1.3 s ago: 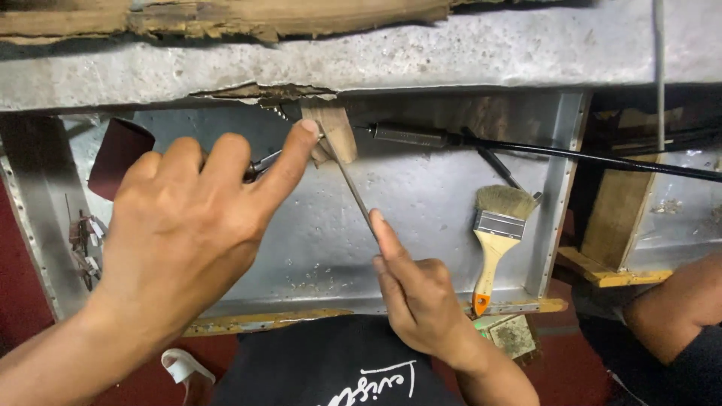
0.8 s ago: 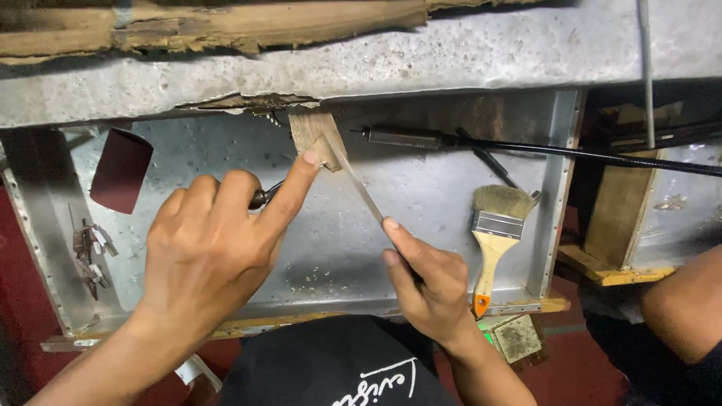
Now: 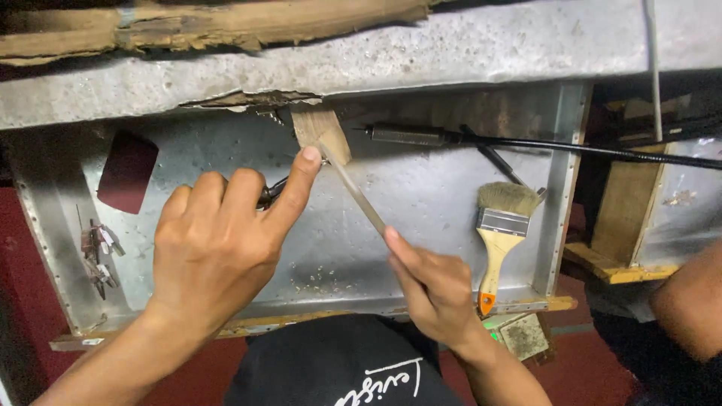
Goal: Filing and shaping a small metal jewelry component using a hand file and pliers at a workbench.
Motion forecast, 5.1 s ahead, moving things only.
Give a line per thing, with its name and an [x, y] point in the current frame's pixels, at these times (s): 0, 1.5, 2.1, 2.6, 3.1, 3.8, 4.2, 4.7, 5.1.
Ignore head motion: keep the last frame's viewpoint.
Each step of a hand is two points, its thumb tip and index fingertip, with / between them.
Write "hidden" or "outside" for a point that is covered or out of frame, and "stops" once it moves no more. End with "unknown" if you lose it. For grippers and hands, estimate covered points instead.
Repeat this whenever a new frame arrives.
metal hand file: [362, 201] [365, 203] [378, 176] [434, 196] [368, 194] [359, 176] [362, 197] [360, 175] [370, 204]
red-handled pliers: [269, 195] [268, 196] [287, 221] [339, 293] [290, 180] hidden hidden hidden hidden
tiny metal jewelry piece: [325, 161] [324, 161] [360, 222] [389, 271] [317, 158] [323, 157] [322, 156] [327, 155] [336, 167]
left hand: [249, 185]/[315, 148] [241, 189]/[310, 148] [289, 251]/[287, 191] [314, 324]/[355, 271] [271, 215]/[298, 156] [260, 222]/[303, 153] [267, 221]/[302, 152] [288, 223]/[307, 157] [309, 230]/[315, 169]
right hand: [394, 258]/[391, 233] [398, 263]/[395, 238] [398, 242]/[407, 211] [389, 270]/[388, 257] [392, 251]/[391, 217] [380, 240]/[380, 209] [379, 261]/[379, 231] [366, 236]/[373, 205] [380, 263]/[384, 233]

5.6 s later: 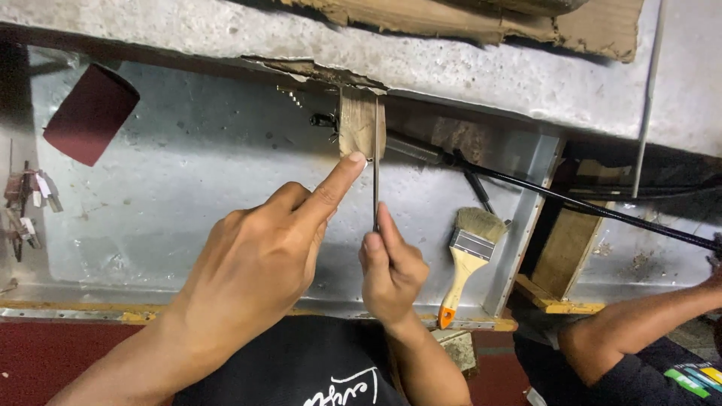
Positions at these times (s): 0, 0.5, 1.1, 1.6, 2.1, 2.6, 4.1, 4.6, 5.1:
metal hand file: [376, 175] [371, 203] [375, 201] [425, 176] [416, 183] [373, 203] [364, 192] [372, 205] [360, 182]
red-handled pliers: hidden hidden hidden [323, 293] [329, 298] [289, 177] [305, 179] [306, 184] [304, 185]
tiny metal jewelry piece: [369, 161] [368, 158] [365, 160] [384, 247] [387, 261] [359, 161] [367, 164] [367, 165] [361, 165]
left hand: [323, 220]/[352, 159] [302, 223]/[352, 160] [314, 216]/[349, 161] [317, 318]/[375, 242] [307, 327]/[378, 255] [274, 175]/[352, 160] [265, 170]/[362, 155] [262, 182]/[362, 158] [265, 181]/[360, 155]
right hand: [372, 238]/[386, 209] [365, 265]/[379, 236] [377, 261]/[386, 231] [390, 254]/[383, 240] [393, 263]/[385, 252] [396, 262]/[393, 226] [383, 250]/[388, 218] [388, 257]/[400, 231] [376, 247]/[384, 214]

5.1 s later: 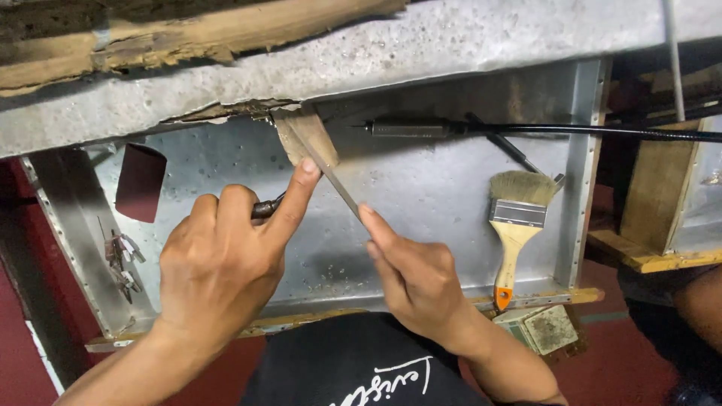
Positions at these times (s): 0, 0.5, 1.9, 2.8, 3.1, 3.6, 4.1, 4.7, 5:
metal hand file: [337, 186] [365, 200] [384, 192] [373, 188] [371, 179] [423, 164] [393, 232] [370, 244] [397, 223]
red-handled pliers: [266, 209] [265, 203] [273, 215] [277, 217] [279, 218] [310, 275] [324, 316] [320, 323] [310, 323]
tiny metal jewelry piece: [320, 173] [324, 172] [318, 165] [316, 168] [317, 167] [357, 228] [387, 280] [384, 292] [394, 277]
left hand: [234, 213]/[311, 166] [236, 198]/[312, 169] [276, 228]/[314, 162] [279, 232]/[314, 162] [283, 231]/[315, 157] [316, 296]/[357, 221] [313, 343]/[378, 282] [302, 349]/[364, 295] [295, 349]/[362, 286]
right hand: [373, 246]/[367, 213] [402, 242]/[391, 214] [411, 240]/[409, 213] [397, 237]/[395, 210] [391, 233]/[392, 202] [387, 239]/[398, 207] [380, 290]/[385, 267] [370, 306]/[372, 280] [379, 286]/[388, 269]

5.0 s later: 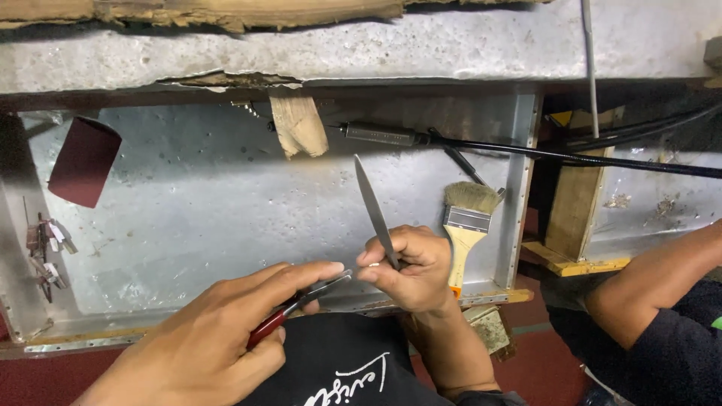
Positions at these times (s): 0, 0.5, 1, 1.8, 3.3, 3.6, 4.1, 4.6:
metal hand file: [376, 214] [365, 239] [373, 219] [336, 237] [361, 169] [352, 187] [353, 193] [355, 199]
red-handled pliers: [289, 307] [329, 280] [340, 277] [339, 275] hidden hidden hidden hidden
tiny metal jewelry piece: [371, 265] [359, 268] [363, 267] [360, 268] [312, 174] [305, 147] [308, 145] [312, 144]
left hand: [271, 334]/[342, 271] [280, 317]/[342, 262] [282, 308]/[341, 261] [275, 313]/[340, 259] [267, 228]/[295, 169] [258, 201]/[287, 143] [259, 196]/[293, 141] [250, 198]/[293, 141]
right hand: [357, 272]/[365, 258] [356, 280]/[371, 264] [356, 277]/[362, 259] [353, 281]/[368, 283] [378, 243]/[380, 200] [374, 248]/[376, 214] [376, 248]/[376, 216] [370, 253]/[374, 225]

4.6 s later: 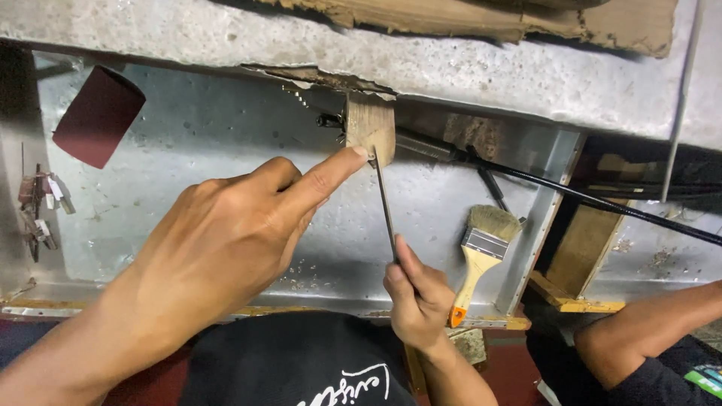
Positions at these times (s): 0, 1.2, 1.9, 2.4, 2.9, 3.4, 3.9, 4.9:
metal hand file: [386, 211] [379, 203] [373, 199] [509, 161] [478, 204] [468, 254] [439, 250] [445, 283]
red-handled pliers: hidden hidden hidden hidden [345, 290] [339, 309] [337, 269] [339, 285]
tiny metal jewelry piece: [371, 157] [368, 155] [367, 154] [394, 277] [399, 271] [406, 292] [392, 294] [393, 312]
left hand: [292, 202]/[354, 151] [317, 208]/[355, 150] [316, 208]/[350, 150] [331, 317]/[377, 272] [333, 307]/[372, 268] [326, 327]/[369, 300] [379, 302]/[374, 259] [384, 320]/[379, 276]
right hand: [392, 270]/[402, 242] [382, 271]/[394, 239] [361, 261]/[382, 233] [435, 244]/[429, 233] [412, 282]/[412, 276] [413, 295]/[411, 288] [393, 296]/[403, 286] [403, 314]/[401, 304]

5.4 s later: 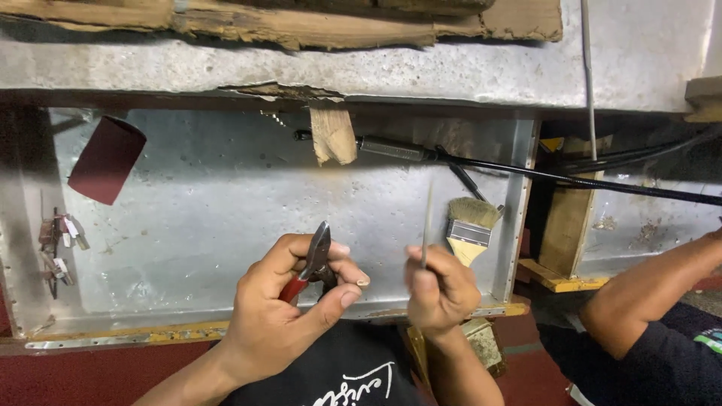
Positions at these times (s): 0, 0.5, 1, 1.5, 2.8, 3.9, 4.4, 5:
metal hand file: [426, 229] [388, 238] [381, 235] [389, 301] [423, 185] [368, 212] [363, 187] [361, 206]
red-handled pliers: [309, 270] [299, 291] [284, 356] [304, 335] [318, 272] [317, 190] [319, 189] [323, 188]
tiny metal jewelry piece: [362, 283] [354, 308] [338, 377] [351, 354] [366, 236] [340, 161] stops
left hand: [353, 289]/[344, 255] [344, 311]/[335, 274] [322, 373]/[326, 335] [340, 367]/[344, 312] [316, 290]/[349, 232] [306, 215]/[324, 159] stops
right hand: [423, 269]/[411, 256] [404, 265]/[410, 262] [399, 265]/[402, 260] [361, 341]/[358, 320] [378, 244]/[375, 225] [373, 264]/[380, 233] [369, 243]/[376, 212] [359, 261]/[369, 231]

